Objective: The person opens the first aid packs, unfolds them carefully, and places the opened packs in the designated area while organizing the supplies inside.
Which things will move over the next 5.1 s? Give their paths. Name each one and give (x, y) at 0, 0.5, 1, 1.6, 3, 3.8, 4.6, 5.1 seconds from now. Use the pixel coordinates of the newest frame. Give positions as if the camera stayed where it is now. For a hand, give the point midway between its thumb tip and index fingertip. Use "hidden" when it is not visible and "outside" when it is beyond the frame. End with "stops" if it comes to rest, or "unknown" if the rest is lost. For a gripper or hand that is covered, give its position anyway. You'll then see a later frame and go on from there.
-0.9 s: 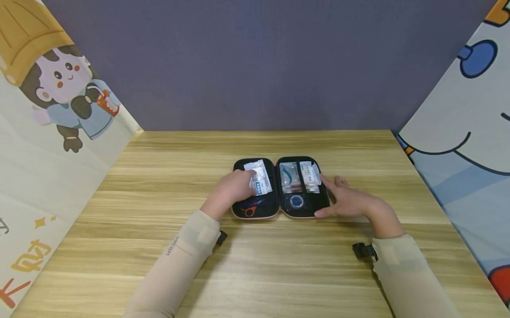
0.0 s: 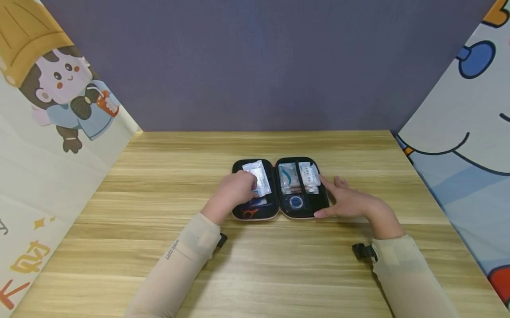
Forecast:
white and teal wipe sachet: (258, 177) (258, 177) (258, 177) (258, 177) (256, 178) (249, 156) (250, 162) (262, 189)
left hand: (258, 196) (258, 196) (257, 196) (256, 196) (256, 169) (248, 145) (253, 163) (261, 195)

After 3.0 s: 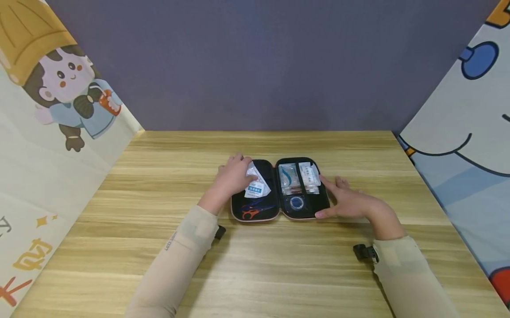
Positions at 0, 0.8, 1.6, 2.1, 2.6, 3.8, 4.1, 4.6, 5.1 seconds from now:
white and teal wipe sachet: (257, 178) (250, 156) (251, 162) (263, 189) (263, 188) (258, 181) (258, 176) (257, 175) (256, 172)
left hand: (257, 169) (249, 144) (254, 162) (262, 195) (259, 194) (261, 182) (256, 185) (250, 186) (257, 187)

